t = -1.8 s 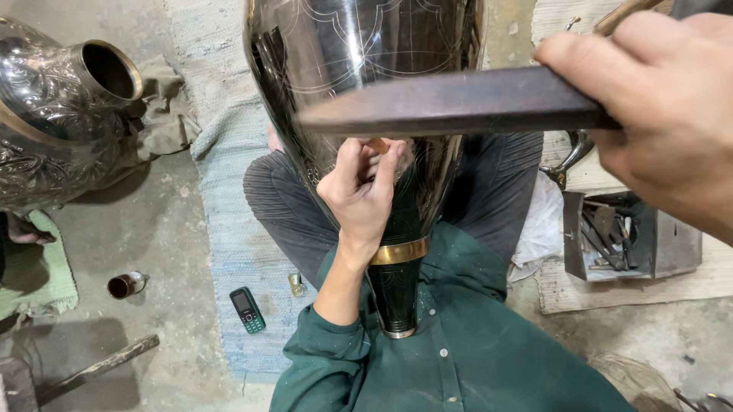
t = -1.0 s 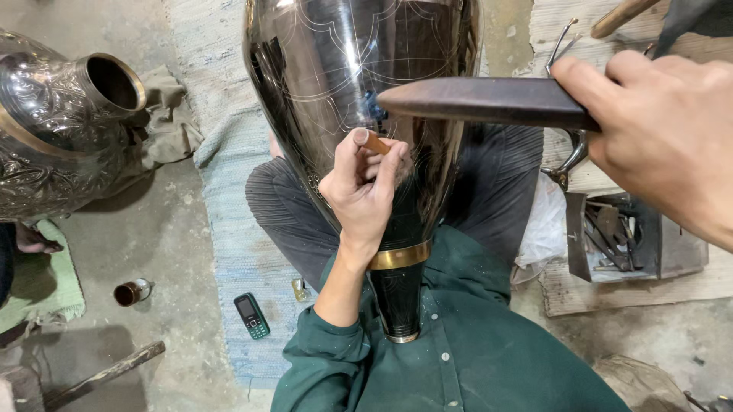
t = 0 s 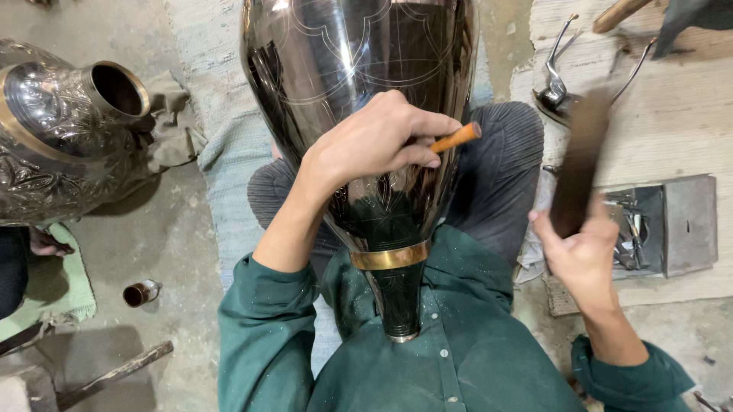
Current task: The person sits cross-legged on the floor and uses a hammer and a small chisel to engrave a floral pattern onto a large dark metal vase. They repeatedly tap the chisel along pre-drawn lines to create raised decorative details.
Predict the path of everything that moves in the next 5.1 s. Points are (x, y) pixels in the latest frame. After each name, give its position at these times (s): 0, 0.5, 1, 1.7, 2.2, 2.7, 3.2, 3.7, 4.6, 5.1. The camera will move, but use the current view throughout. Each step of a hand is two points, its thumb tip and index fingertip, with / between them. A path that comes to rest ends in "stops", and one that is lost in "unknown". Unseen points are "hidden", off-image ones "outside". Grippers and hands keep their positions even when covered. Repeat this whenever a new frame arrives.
dark wooden mallet stick: (576, 177) (518, 190) (544, 153) (511, 93) (516, 102) (504, 134) (536, 114) (554, 112) (542, 128) (546, 85)
small orange-handled chisel: (452, 140) (449, 130) (424, 124) (368, 138) (359, 160) (370, 154) (381, 148) (408, 133) (398, 141) (389, 140)
left hand: (441, 162)/(465, 125) (439, 156)/(464, 116) (424, 148)/(432, 109) (385, 144)/(363, 122) (379, 152)/(357, 148) (387, 163)/(368, 156) (402, 149)/(389, 138) (421, 148)/(414, 111) (412, 151)/(397, 125) (400, 147)/(389, 122)
right hand: (536, 214)/(561, 181) (509, 222)/(530, 191) (568, 181)/(571, 142) (559, 102)/(530, 52) (575, 120)/(549, 61) (559, 119)/(541, 71) (602, 122)/(560, 64) (596, 127)/(581, 87) (585, 143)/(565, 98) (573, 124)/(559, 76)

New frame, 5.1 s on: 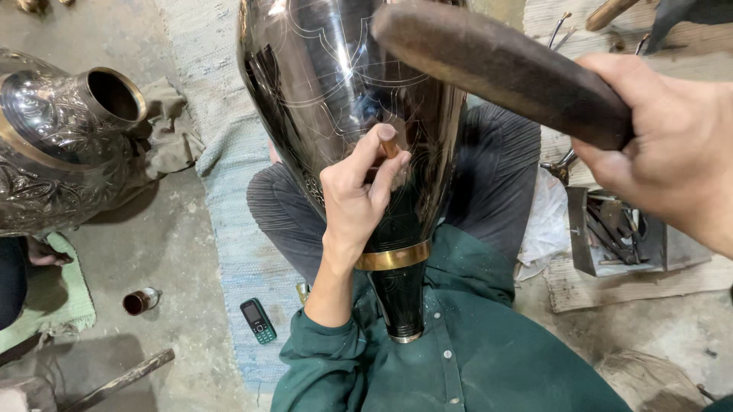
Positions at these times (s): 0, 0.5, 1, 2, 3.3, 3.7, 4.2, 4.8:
dark wooden mallet stick: (544, 89) (506, 140) (500, 181) (556, 146) (515, 140) (517, 147) (507, 158) (548, 140)
small orange-handled chisel: (389, 147) hidden hidden (405, 144) (376, 177) (370, 184) (393, 170) (421, 153)
left hand: (400, 152)/(389, 128) (390, 172)/(374, 169) (394, 185)/(390, 174) (414, 160)/(408, 121) (398, 169)/(385, 167) (390, 175)/(370, 176) (392, 175)/(381, 172) (431, 165)/(424, 143)
right hand: (572, 127)/(557, 80) (573, 126)/(529, 84) (542, 160)/(508, 128) (577, 162)/(570, 121) (570, 160)/(546, 101) (568, 129)/(549, 102) (577, 151)/(546, 104) (587, 172)/(586, 120)

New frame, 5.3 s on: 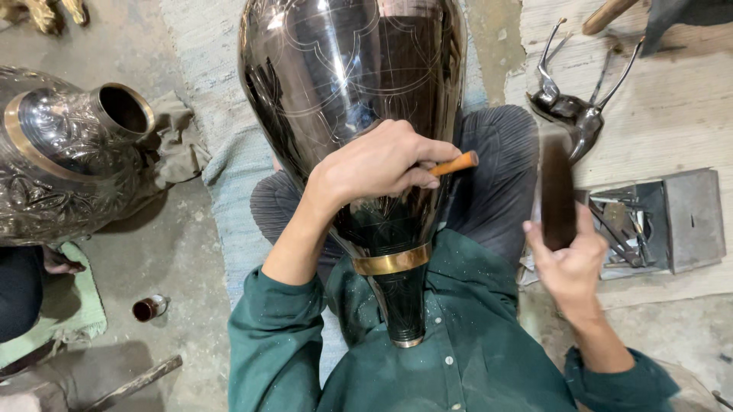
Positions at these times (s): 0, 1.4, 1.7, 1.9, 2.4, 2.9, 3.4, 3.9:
dark wooden mallet stick: (558, 204) (548, 124) (549, 86) (535, 123) (534, 143) (539, 140) (507, 144) (479, 198)
small orange-handled chisel: (450, 166) (400, 145) (397, 147) (394, 149) (401, 157) (407, 157) (379, 182) (366, 204)
left hand: (440, 184)/(462, 154) (410, 158)/(401, 123) (409, 157)/(396, 121) (406, 159)/(393, 125) (410, 170)/(404, 137) (413, 172)/(411, 137) (392, 180)/(376, 174) (386, 197)/(381, 192)
right hand: (529, 225)/(548, 202) (555, 164)/(562, 123) (579, 136)/(565, 94) (579, 155)/(555, 111) (565, 169)/(559, 126) (568, 161)/(561, 117) (544, 156)/(534, 111) (535, 174)/(505, 140)

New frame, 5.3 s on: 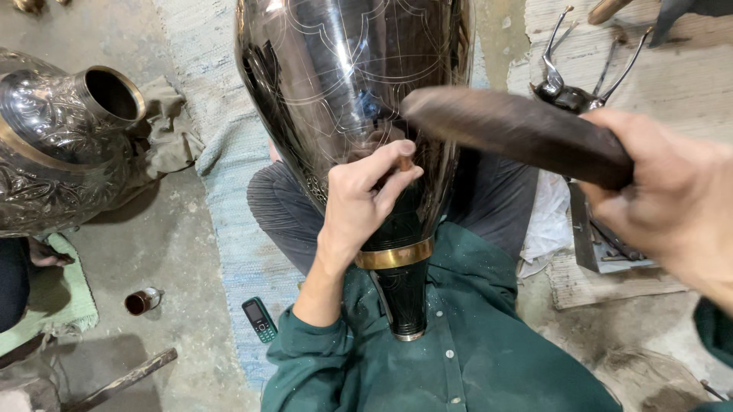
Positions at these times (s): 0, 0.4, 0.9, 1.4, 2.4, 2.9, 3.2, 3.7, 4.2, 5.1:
dark wooden mallet stick: (550, 141) (568, 174) (520, 172) (554, 138) (533, 169) (508, 169) (470, 218) (452, 205) (502, 164) (542, 175)
small orange-handled chisel: (404, 161) (445, 158) (417, 142) (423, 142) (422, 168) (389, 192) (373, 204) hidden hidden (419, 154)
left hand: (417, 171)/(409, 146) (441, 178)/(449, 151) (425, 160)/(426, 117) (426, 163)/(432, 120) (424, 181)/(428, 148) (396, 187)/(382, 190) (399, 190)/(393, 191) (392, 205)/(363, 189) (406, 186)/(387, 186) (424, 173)/(427, 131)
right hand: (593, 181)/(579, 133) (553, 192)/(572, 169) (538, 187)/(538, 158) (572, 158)/(580, 127) (565, 174)/(569, 151) (563, 171)/(541, 123) (553, 168)/(518, 144) (533, 164)/(517, 139) (556, 165)/(547, 123) (540, 201)/(554, 166)

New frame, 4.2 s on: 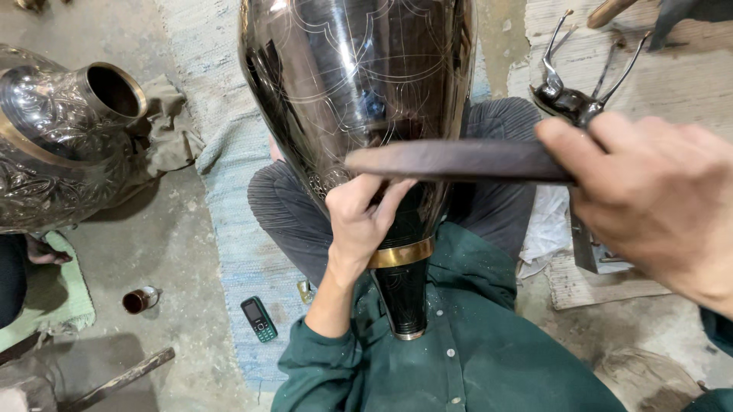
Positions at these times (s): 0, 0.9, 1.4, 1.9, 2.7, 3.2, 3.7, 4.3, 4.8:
dark wooden mallet stick: (510, 161) (545, 174) (540, 157) (527, 163) (538, 180) (545, 188) (496, 212) (472, 270) (472, 270)
small orange-handled chisel: hidden (422, 151) (433, 158) (419, 165) (439, 177) (435, 185) (246, 160) hidden hidden
large dark glossy vase with brass band: (366, 117) (366, 117) (366, 117) (366, 117) (366, 117) (366, 117) (366, 117) (363, 127) (360, 136)
left hand: (407, 184)/(389, 183) (427, 171)/(431, 128) (433, 176)/(448, 131) (425, 183)/(426, 148) (434, 195)/(449, 158) (432, 203)/(452, 169) (267, 155)/(258, 154) (265, 145)/(278, 127) (285, 156)/(286, 139)
right hand: (560, 164)/(552, 122) (541, 200)/(556, 166) (556, 167)/(572, 143) (545, 190)/(545, 156) (564, 196)/(571, 167) (565, 200)/(580, 169) (485, 238)/(514, 206) (484, 55)/(436, 44) (453, 111)/(475, 55)

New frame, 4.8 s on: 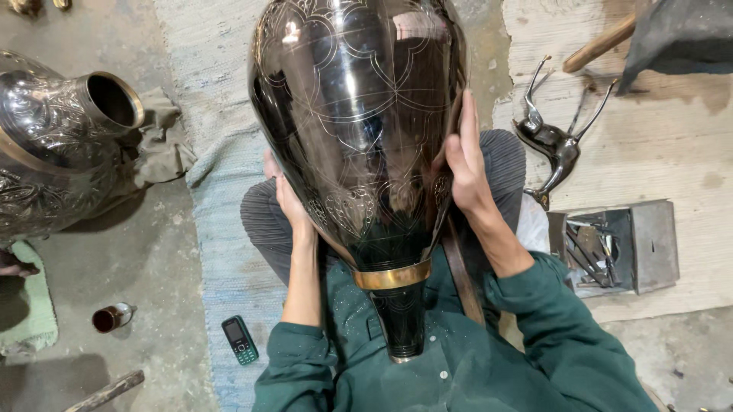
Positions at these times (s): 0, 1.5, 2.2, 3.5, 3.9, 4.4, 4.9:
dark wooden mallet stick: (462, 280) (505, 176) (531, 188) (540, 135) (504, 126) (502, 125) (527, 156)
small orange-handled chisel: hidden (422, 139) (446, 157) (419, 138) (381, 151) (387, 152) (424, 133)
left hand: (284, 167)/(286, 151) (425, 164)/(430, 111) (433, 180)/(463, 141) (422, 159)/(427, 116) (398, 158)/(377, 129) (404, 158)/(385, 127) (426, 155)/(429, 105)
right hand: (451, 128)/(469, 83) (511, 198)/(525, 182) (530, 209)/(549, 189) (577, 160)/(575, 114) (587, 131)/(530, 92) (574, 140)/(538, 79) (554, 190)/(547, 138)

